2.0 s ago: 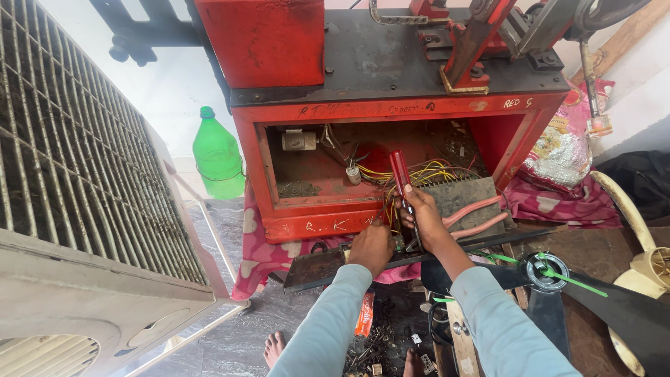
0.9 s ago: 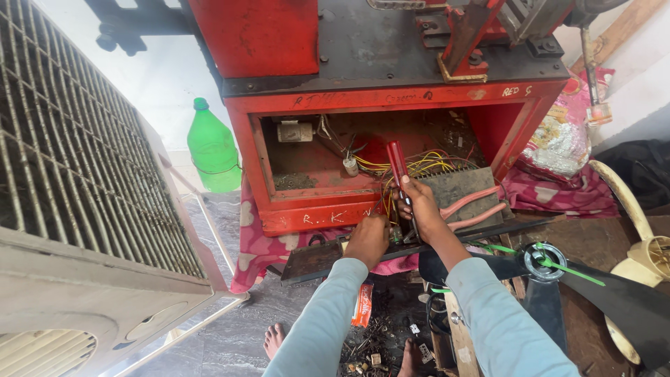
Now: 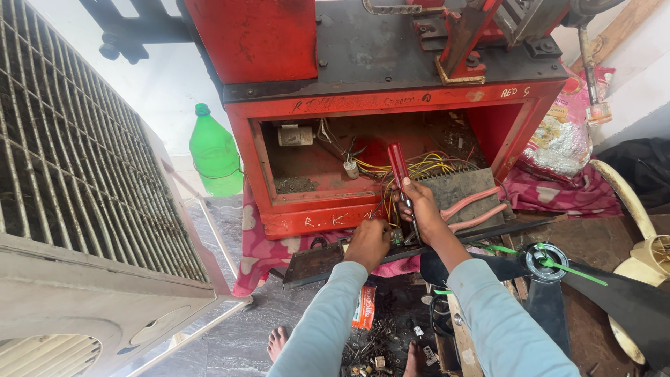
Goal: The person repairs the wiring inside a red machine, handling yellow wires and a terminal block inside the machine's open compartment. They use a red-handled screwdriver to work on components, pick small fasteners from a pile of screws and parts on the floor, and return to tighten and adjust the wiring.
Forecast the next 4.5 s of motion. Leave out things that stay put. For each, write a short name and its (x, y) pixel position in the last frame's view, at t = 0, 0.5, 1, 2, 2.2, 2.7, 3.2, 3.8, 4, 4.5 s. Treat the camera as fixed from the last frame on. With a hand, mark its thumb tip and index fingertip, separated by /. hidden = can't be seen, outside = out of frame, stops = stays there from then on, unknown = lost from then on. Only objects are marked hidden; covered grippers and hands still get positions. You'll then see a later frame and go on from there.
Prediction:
red-handled screwdriver: (404, 190) (404, 189) (404, 190) (404, 190) (404, 191) (404, 191) (438, 169) (443, 211) (446, 208) (456, 197)
bunch of yellow wires: (414, 168) (414, 168) (414, 168) (414, 168) (414, 168) (414, 168) (414, 168) (414, 168) (414, 168) (399, 176)
left hand: (388, 233)/(388, 230) (392, 233)/(385, 232) (390, 235)/(387, 232) (390, 232)/(386, 225) (394, 232)/(388, 229) (387, 223)/(380, 223) (382, 221)/(375, 219) (370, 215)/(363, 210) (368, 218)/(363, 212) (360, 212)/(354, 214)
right hand: (405, 177)/(392, 187) (405, 178)/(392, 188) (405, 176)/(393, 187) (404, 175)/(392, 185) (405, 175)/(392, 186) (403, 175)/(390, 187) (428, 167)/(437, 166) (453, 219)/(449, 192) (455, 215)/(453, 189) (401, 224)/(391, 217)

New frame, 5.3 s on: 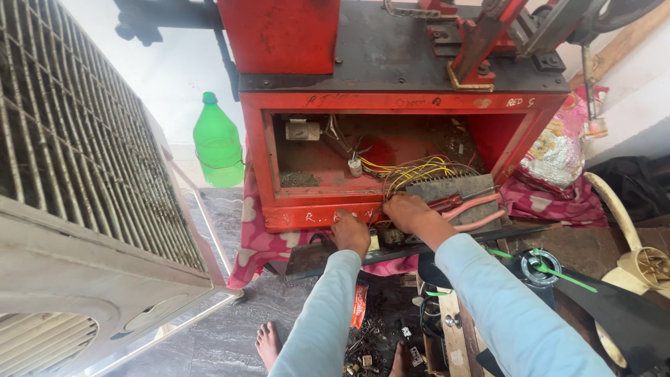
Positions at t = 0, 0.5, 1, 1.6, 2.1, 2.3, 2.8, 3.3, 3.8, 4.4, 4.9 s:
left hand: (356, 216)/(346, 214) (359, 222)/(345, 215) (357, 222)/(343, 215) (367, 224)/(353, 211) (370, 213)/(364, 209) (383, 212)/(379, 203) (384, 213)/(383, 207) (384, 215)/(384, 209) (387, 218)/(386, 212) stops
right hand: (395, 214)/(391, 214) (390, 214)/(385, 217) (409, 201)/(387, 197) (407, 210)/(400, 205) (404, 221)/(401, 215) (409, 213)/(396, 207) (403, 216)/(403, 210) (399, 217)/(401, 211) (398, 220)/(399, 216) (394, 222)/(390, 215) (392, 223)/(391, 218)

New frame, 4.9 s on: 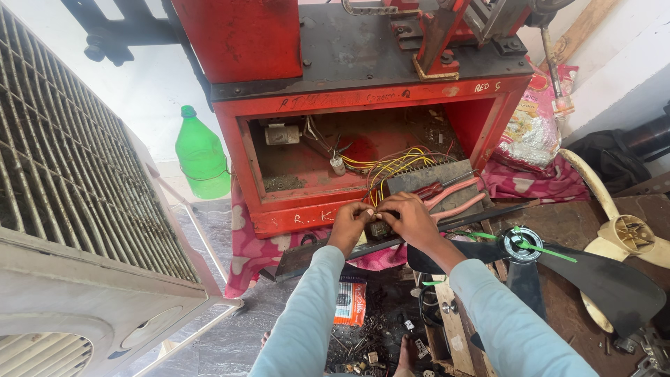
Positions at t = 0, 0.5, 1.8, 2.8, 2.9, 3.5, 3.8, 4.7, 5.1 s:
left hand: (374, 210)/(377, 209) (377, 213)/(378, 211) (375, 223)/(375, 220) (375, 219)/(375, 221) (375, 218)/(375, 220) (373, 220)/(368, 219) (368, 227)/(368, 223) (374, 212)/(373, 219) (374, 221)/(373, 215)

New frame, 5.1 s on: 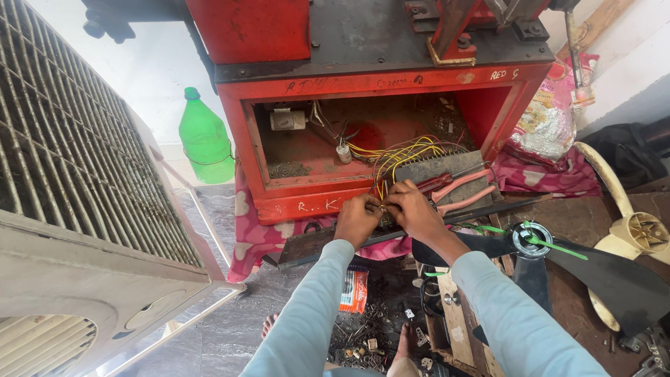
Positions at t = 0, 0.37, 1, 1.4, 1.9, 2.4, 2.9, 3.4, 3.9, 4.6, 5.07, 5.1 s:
left hand: (379, 211)/(377, 205) (381, 211)/(375, 208) (383, 211)/(377, 210) (382, 211)/(375, 212) (372, 203)/(373, 203) (372, 205)/(374, 202) (375, 207)/(373, 205) (374, 203)/(373, 201) (373, 201)/(376, 198) (377, 204)/(374, 207) (363, 201)/(365, 200) (362, 200)/(365, 199)

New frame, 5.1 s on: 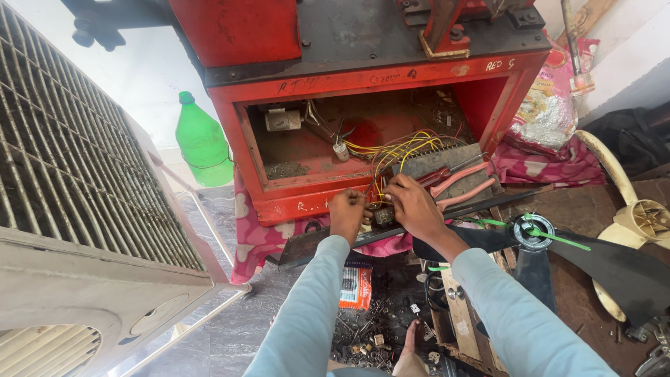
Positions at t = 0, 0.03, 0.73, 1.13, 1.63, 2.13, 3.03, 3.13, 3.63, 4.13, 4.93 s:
left hand: (363, 197)/(366, 197) (362, 197)/(365, 196) (400, 223)/(404, 216) (408, 228)/(407, 222) (407, 226)/(404, 224) (413, 236)/(403, 227) (407, 216)/(403, 224) (405, 218)/(403, 223) (400, 239)/(402, 227) stops
right hand: (395, 200)/(386, 194) (395, 200)/(387, 194) (412, 208)/(401, 200) (416, 209)/(404, 201) (416, 202)/(408, 195) (419, 198)/(412, 191) (412, 198)/(409, 195) (411, 198)/(408, 195) (414, 198)/(409, 193) (412, 206)/(409, 197) (413, 203)/(416, 195)

